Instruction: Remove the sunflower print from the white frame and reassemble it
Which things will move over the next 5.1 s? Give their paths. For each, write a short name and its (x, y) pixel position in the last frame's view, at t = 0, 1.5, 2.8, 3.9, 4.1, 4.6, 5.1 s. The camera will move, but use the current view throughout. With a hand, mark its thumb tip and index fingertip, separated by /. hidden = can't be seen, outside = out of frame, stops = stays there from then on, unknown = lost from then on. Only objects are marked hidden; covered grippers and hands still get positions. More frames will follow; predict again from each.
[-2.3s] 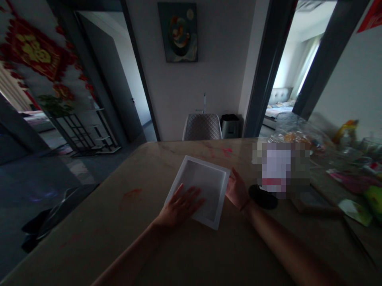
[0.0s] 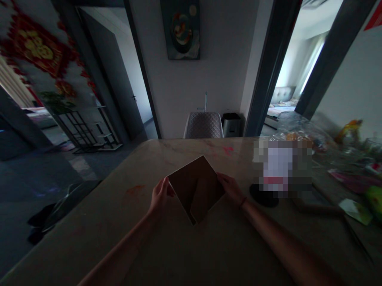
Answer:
left hand: (168, 179)/(171, 188) (176, 188)/(177, 191) (180, 194)/(181, 198) (180, 191)/(180, 189) stops
right hand: (217, 176)/(212, 174) (224, 174)/(223, 173) (208, 190)/(210, 179) (208, 191)/(207, 185) stops

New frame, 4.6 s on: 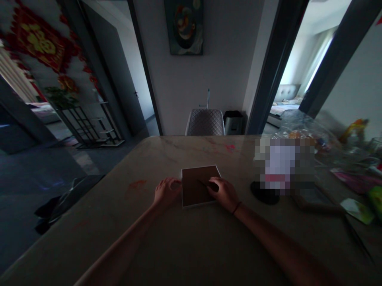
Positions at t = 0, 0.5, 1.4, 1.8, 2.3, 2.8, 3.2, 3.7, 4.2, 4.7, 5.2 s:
brown backing board with stand: (201, 186) (201, 185) (203, 183) (204, 180) (202, 180) (195, 182) (197, 181) (201, 180) (198, 180) (194, 180) (172, 181)
left hand: (180, 185)/(180, 183) (180, 186)/(180, 185) (184, 196)/(183, 186) (187, 200)/(184, 181) (187, 200)/(184, 181) (186, 203)/(185, 183) (177, 183)/(183, 180) (198, 203)/(201, 186) (190, 190)/(190, 193) (172, 181)/(174, 175) (153, 181)/(153, 178)
right hand: (209, 187)/(208, 181) (209, 186)/(208, 181) (210, 184)/(209, 179) (211, 183)/(209, 178) (210, 184)/(208, 179) (203, 185)/(201, 181) (203, 185)/(202, 180) (225, 176)/(223, 175) stops

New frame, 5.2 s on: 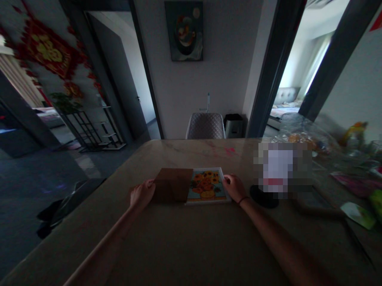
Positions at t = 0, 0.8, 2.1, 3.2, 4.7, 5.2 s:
brown backing board with stand: (172, 185) (161, 187) stops
left hand: (153, 184)/(154, 181) (189, 211)/(190, 186) (192, 200)/(191, 186) (195, 203)/(195, 188) (203, 202)/(202, 184) (186, 194)/(189, 181)

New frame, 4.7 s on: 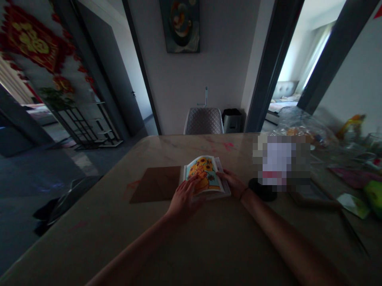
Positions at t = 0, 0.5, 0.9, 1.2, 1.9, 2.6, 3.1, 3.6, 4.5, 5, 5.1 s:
sunflower print: (203, 175) (200, 177) (191, 177) (177, 170) (166, 163) (170, 161) (195, 177) (200, 169) (192, 171) (198, 177) (203, 176)
left hand: (202, 198)/(200, 180) (184, 189)/(187, 176) (175, 183)/(178, 175) (170, 178)/(174, 182) (171, 179)/(174, 176) (173, 180)/(176, 176) (178, 188)/(184, 174) unknown
right hand: (216, 173)/(215, 171) (218, 171)/(215, 171) (218, 173)/(217, 178) (220, 172)/(219, 178) (220, 173)/(221, 179) (222, 168)/(221, 168) (213, 169)/(210, 168) (221, 165)/(221, 162) (217, 166)/(219, 162) (219, 162)/(212, 164) (221, 159)/(211, 163)

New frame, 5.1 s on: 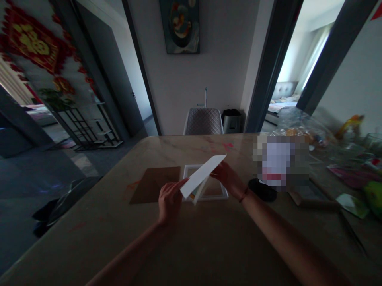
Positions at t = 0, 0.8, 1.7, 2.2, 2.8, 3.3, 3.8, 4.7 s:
sunflower print: (202, 176) (198, 169) (197, 168) (203, 176) (207, 181) stops
left hand: (182, 189)/(186, 181) (175, 182)/(174, 175) (174, 180)/(174, 180) (179, 185)/(181, 181) (186, 190)/(187, 188) (187, 192)/(190, 187) (186, 192)/(190, 187) (175, 186)/(169, 177)
right hand: (220, 159)/(210, 163) (213, 171)/(211, 165) (210, 179)/(210, 176) (219, 179)/(219, 178) (223, 182)/(223, 179) (221, 180)/(221, 180) (219, 183)/(220, 171) (219, 184)/(219, 175)

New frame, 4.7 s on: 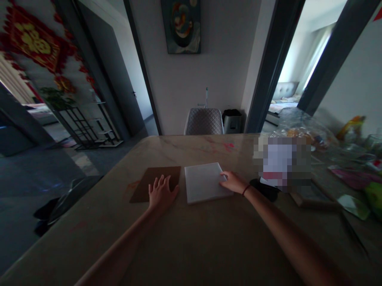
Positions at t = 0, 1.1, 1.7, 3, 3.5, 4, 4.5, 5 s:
brown backing board with stand: (157, 183) (161, 175) (177, 167) (212, 175) (209, 177) stops
left hand: (176, 186)/(170, 177) (175, 180)/(173, 171) (189, 193)/(187, 181) (196, 199)/(194, 198) (197, 199)/(191, 182) (197, 199)/(192, 188) (196, 199)/(192, 187) (197, 199)/(199, 185)
right hand: (220, 184)/(220, 175) (216, 176)/(218, 167) (200, 186)/(197, 178) (227, 167)/(223, 162) (221, 171)/(219, 164) (222, 174)/(217, 168) (222, 176)/(218, 171) (215, 181)/(214, 170)

